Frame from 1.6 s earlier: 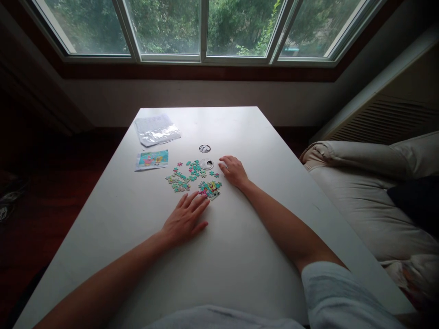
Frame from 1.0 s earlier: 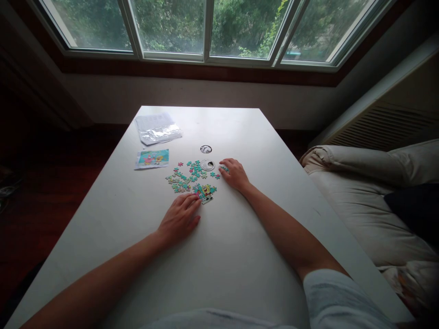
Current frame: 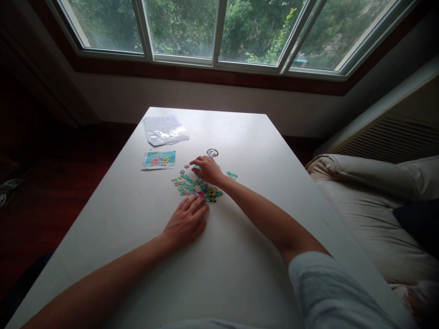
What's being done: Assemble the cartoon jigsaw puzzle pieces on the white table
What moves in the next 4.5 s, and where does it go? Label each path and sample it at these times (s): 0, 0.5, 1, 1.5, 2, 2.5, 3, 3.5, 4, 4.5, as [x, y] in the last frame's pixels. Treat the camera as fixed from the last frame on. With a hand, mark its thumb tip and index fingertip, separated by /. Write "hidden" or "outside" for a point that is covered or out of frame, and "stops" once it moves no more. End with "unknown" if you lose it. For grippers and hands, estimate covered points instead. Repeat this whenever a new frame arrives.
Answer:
pink puzzle piece: [187, 166] [189, 169] [189, 168] [191, 170] [203, 188] [204, 195] [205, 197] [207, 191] [203, 198] [203, 196]
partly assembled cartoon puzzle section: [210, 193] [210, 193] [210, 193] [210, 193] [210, 193] [210, 193] [210, 193] [210, 193] [210, 193] [224, 198]
left hand: [204, 223]/[209, 208] [205, 225]/[212, 214] [206, 225]/[213, 213] [205, 224]/[212, 213] [200, 213]/[205, 208] [199, 210]/[205, 201] [197, 209]/[203, 197] [199, 212]/[206, 204] [196, 200]/[197, 193] [202, 196]/[203, 195]
right hand: [193, 169]/[190, 166] [189, 169]/[189, 167] [189, 170]/[190, 168] [193, 171]/[190, 170] [207, 190]/[202, 190] [206, 196]/[202, 194] [206, 195]/[206, 194] [208, 190]/[209, 188] [205, 198]/[205, 196] [211, 193]/[209, 191]

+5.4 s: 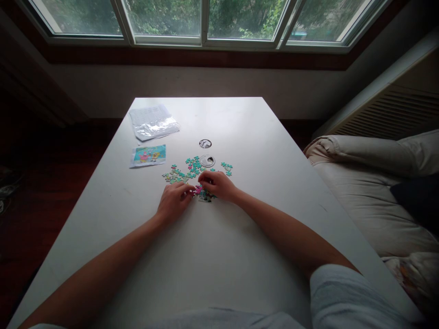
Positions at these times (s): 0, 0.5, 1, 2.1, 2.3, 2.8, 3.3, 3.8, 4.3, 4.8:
left hand: [191, 193]/[196, 192] [194, 194]/[195, 195] [194, 196]/[195, 197] [196, 197]/[197, 196] [195, 197]/[195, 195] [197, 199]/[197, 196] [195, 198]/[197, 196] [198, 200]/[202, 195] stops
right hand: [204, 184]/[201, 185] [204, 185]/[201, 185] [203, 185]/[200, 185] [202, 185]/[200, 185] [202, 185]/[200, 185] [202, 184]/[199, 186] [202, 184]/[199, 185] [202, 184]/[199, 185] [207, 197]/[207, 192] [208, 198]/[207, 192]

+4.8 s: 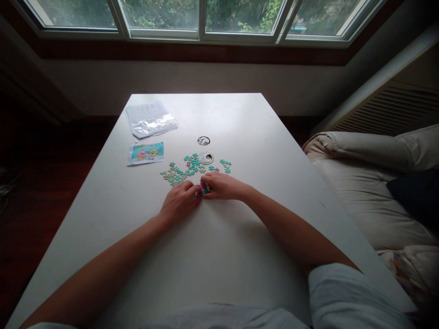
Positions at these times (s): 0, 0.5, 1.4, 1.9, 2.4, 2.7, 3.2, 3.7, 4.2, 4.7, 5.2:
left hand: [199, 197]/[201, 193] [199, 197]/[201, 195] [195, 201]/[191, 199] [189, 191]/[191, 192] [189, 188]/[191, 185] [190, 188]/[190, 187] [190, 189]/[188, 190] [190, 189]/[192, 188] [189, 188]/[195, 184] [190, 190]/[191, 188] [188, 191]/[190, 190]

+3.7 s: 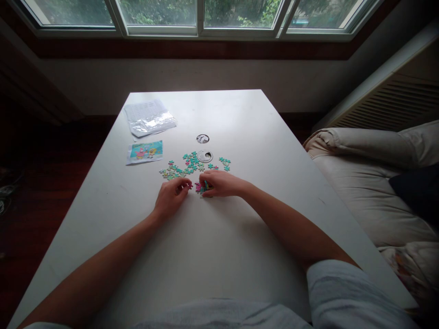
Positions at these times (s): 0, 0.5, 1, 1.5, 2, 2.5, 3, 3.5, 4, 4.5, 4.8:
left hand: [188, 187]/[191, 186] [187, 186]/[193, 182] [188, 188]/[190, 186] [187, 190]/[189, 189] [187, 190]/[190, 189] [191, 188]/[193, 188] [192, 188]/[193, 188] [191, 189]/[194, 189] [192, 189]/[194, 190] [191, 194]/[196, 192] [194, 198]/[197, 196]

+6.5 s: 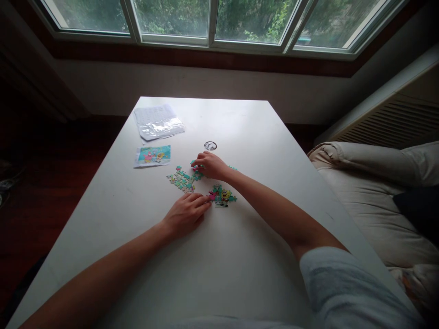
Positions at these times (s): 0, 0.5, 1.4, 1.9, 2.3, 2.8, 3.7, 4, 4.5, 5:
pink and teal puzzle piece: [195, 169] [194, 167] [195, 167] [197, 167] [207, 176] [210, 182] [207, 189] stops
right hand: [197, 168]/[193, 168] [197, 171]/[194, 169] [198, 169]/[195, 169] [199, 168]/[196, 169] [211, 177]/[204, 172] [214, 181]/[208, 179] [209, 187]/[205, 186] [208, 187]/[204, 188] stops

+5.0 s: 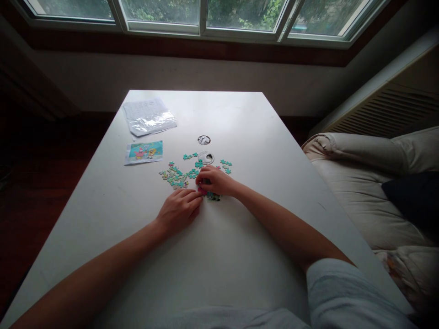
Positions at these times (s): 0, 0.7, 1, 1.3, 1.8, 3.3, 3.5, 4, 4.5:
pink and teal puzzle piece: [199, 186] [213, 160] [223, 155] hidden hidden hidden hidden hidden hidden
left hand: [199, 205]/[205, 201] [196, 201]/[204, 191] [197, 202]/[205, 191] [197, 202]/[204, 190] [197, 202]/[206, 193] [166, 180]/[168, 179] [168, 181]/[169, 179] [185, 186]/[189, 182] [187, 189]/[192, 186]
right hand: [201, 185]/[198, 186] [216, 161]/[213, 161] [225, 156]/[223, 156] [220, 168]/[218, 166] stops

